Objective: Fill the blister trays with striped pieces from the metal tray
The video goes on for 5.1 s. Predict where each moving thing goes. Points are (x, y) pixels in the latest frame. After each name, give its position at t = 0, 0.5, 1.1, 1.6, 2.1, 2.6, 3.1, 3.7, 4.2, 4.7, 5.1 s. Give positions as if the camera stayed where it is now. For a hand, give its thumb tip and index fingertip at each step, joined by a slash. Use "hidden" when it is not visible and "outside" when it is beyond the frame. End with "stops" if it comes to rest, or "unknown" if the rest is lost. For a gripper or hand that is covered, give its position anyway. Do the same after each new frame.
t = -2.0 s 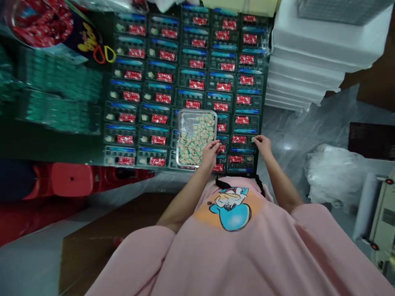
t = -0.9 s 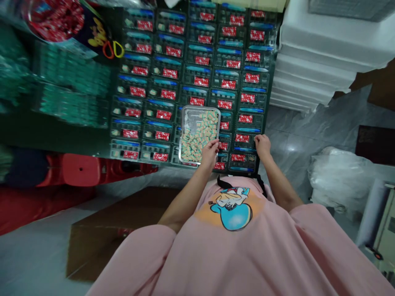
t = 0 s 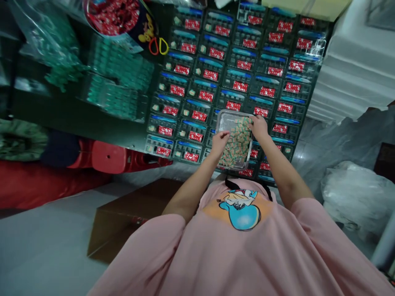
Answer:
small stack of striped pieces: hidden hidden (228, 128) (224, 131) (222, 132) (220, 133) (223, 132) (227, 131) (257, 127) (295, 127) (295, 128)
left hand: (230, 136)/(230, 133) (229, 134)/(229, 131) (228, 131)/(227, 127) (226, 132)/(225, 129) (222, 132)/(221, 129) (220, 134)/(219, 129) (223, 134)/(222, 129) (228, 133)/(226, 131) (254, 131)/(252, 128) (255, 134)/(253, 130) (254, 135)/(251, 131)
right hand: (250, 124)/(249, 119) (246, 127)/(244, 124) (229, 132)/(229, 129) (228, 129)/(229, 131) (248, 122)/(247, 120) (243, 122)/(241, 122) (227, 131)/(226, 132) (228, 133)/(227, 133) (253, 132)/(251, 128) (293, 129)/(293, 129) (292, 129)/(292, 127)

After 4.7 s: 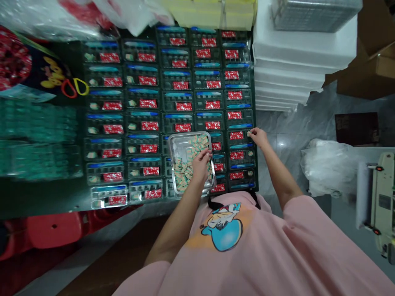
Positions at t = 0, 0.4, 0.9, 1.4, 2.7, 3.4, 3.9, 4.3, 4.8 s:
small stack of striped pieces: hidden hidden hidden hidden (185, 159) (183, 162) (184, 162) (184, 162) (176, 168)
left hand: (210, 153)/(209, 149) (210, 154)/(207, 151) (198, 157)/(196, 153) (187, 164)/(187, 160) (185, 163)/(184, 159) (182, 162)/(180, 162) (183, 164)/(181, 161) (183, 165)/(182, 163) (177, 168)/(175, 167)
right hand: (250, 134)/(250, 134) (249, 134)/(249, 132) (253, 133)/(250, 131) (205, 152)/(203, 148) (185, 160)/(187, 157) (183, 164)/(188, 162) (182, 165)/(188, 161) (182, 164)/(187, 162) (195, 163)/(194, 160)

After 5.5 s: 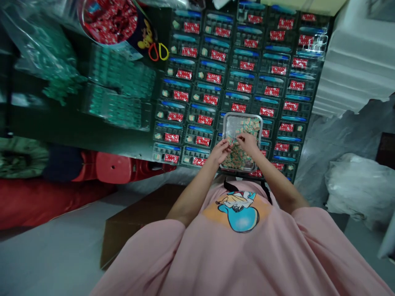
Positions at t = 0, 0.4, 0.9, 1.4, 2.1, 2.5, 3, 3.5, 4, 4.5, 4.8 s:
small stack of striped pieces: (230, 141) (230, 141) (227, 141) (231, 141) (250, 136) (299, 110) (302, 105) stops
left hand: (230, 143)/(227, 142) (231, 143)/(228, 141) (227, 141)/(224, 140) (231, 141)/(228, 139) (251, 137)/(247, 134) (260, 134)/(255, 129) (256, 134)/(250, 131) (256, 133)/(251, 131) (245, 134)/(240, 132) (237, 136)/(233, 134) (232, 137)/(229, 134)
right hand: (236, 139)/(236, 140) (233, 141)/(231, 142) (239, 136)/(237, 136) (233, 139)/(235, 140) (249, 139)/(248, 136) (298, 110)/(297, 110) (301, 106)/(301, 105) (304, 106)/(302, 106) (307, 105)/(304, 105) (251, 133)/(245, 129) (246, 132)/(243, 126)

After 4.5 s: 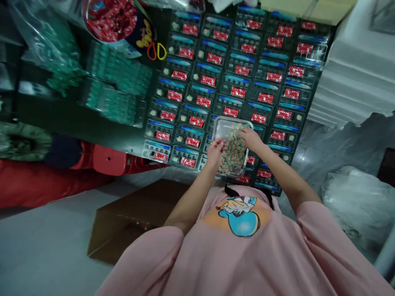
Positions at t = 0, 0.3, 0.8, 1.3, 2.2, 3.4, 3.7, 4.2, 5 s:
small stack of striped pieces: hidden hidden (223, 140) (220, 139) (218, 142) (233, 138) (274, 122) (305, 92) (303, 94)
left hand: (225, 141)/(222, 138) (220, 142)/(218, 138) (223, 142)/(222, 137) (221, 141)/(220, 137) (217, 137)/(215, 134) (233, 141)/(230, 137) (244, 140)/(242, 133) (234, 142)/(230, 138) (236, 140)/(232, 137)
right hand: (241, 139)/(235, 135) (236, 137)/(234, 131) (222, 143)/(224, 139) (221, 143)/(221, 136) (219, 142)/(223, 139) (232, 140)/(232, 138) (273, 123)/(273, 122) (304, 92)/(304, 92) (304, 92)/(302, 93)

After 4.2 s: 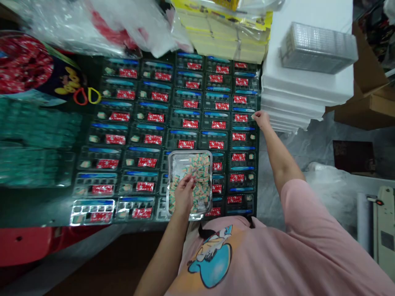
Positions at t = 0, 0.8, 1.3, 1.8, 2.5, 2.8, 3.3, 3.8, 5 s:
small stack of striped pieces: hidden hidden hidden hidden hidden (188, 168) (181, 179) (179, 182) (171, 184)
left hand: (193, 179)/(191, 175) (195, 176)/(192, 172) (192, 179)/(189, 175) (187, 180)/(184, 176) (173, 185)/(173, 180) (183, 184)/(183, 177) (181, 183)/(181, 178) (179, 183)/(177, 181) (171, 185)/(170, 181)
right hand: (253, 116)/(253, 116) (253, 116)/(252, 117) (255, 118)/(254, 116) (211, 156)/(207, 155) (200, 166)/(198, 165) (187, 174)/(192, 170) (176, 184)/(185, 179) (183, 180)/(187, 177) (191, 173)/(191, 170)

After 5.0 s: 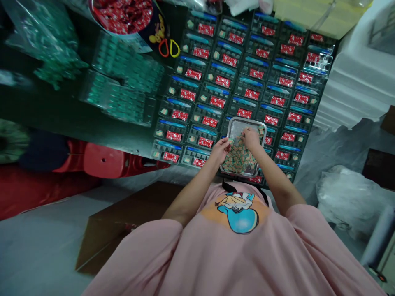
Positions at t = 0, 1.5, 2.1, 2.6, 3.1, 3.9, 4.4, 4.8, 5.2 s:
small stack of striped pieces: (230, 141) (231, 141) (236, 139) (244, 140) (256, 134) (318, 76) (315, 78) (317, 77) (318, 80)
left hand: (231, 142)/(228, 140) (230, 142)/(229, 140) (238, 140)/(236, 136) (245, 142)/(240, 137) (257, 137)/(253, 134) (257, 133)/(251, 130) (260, 130)/(253, 127) (258, 131)/(252, 127) (251, 133)/(245, 130)
right hand: (242, 138)/(242, 136) (232, 142)/(231, 142) (237, 141)/(235, 136) (244, 142)/(242, 136) (256, 137)/(253, 132) (319, 74)/(318, 75) (317, 77)/(315, 77) (319, 74)/(316, 76) (322, 76)/(318, 75)

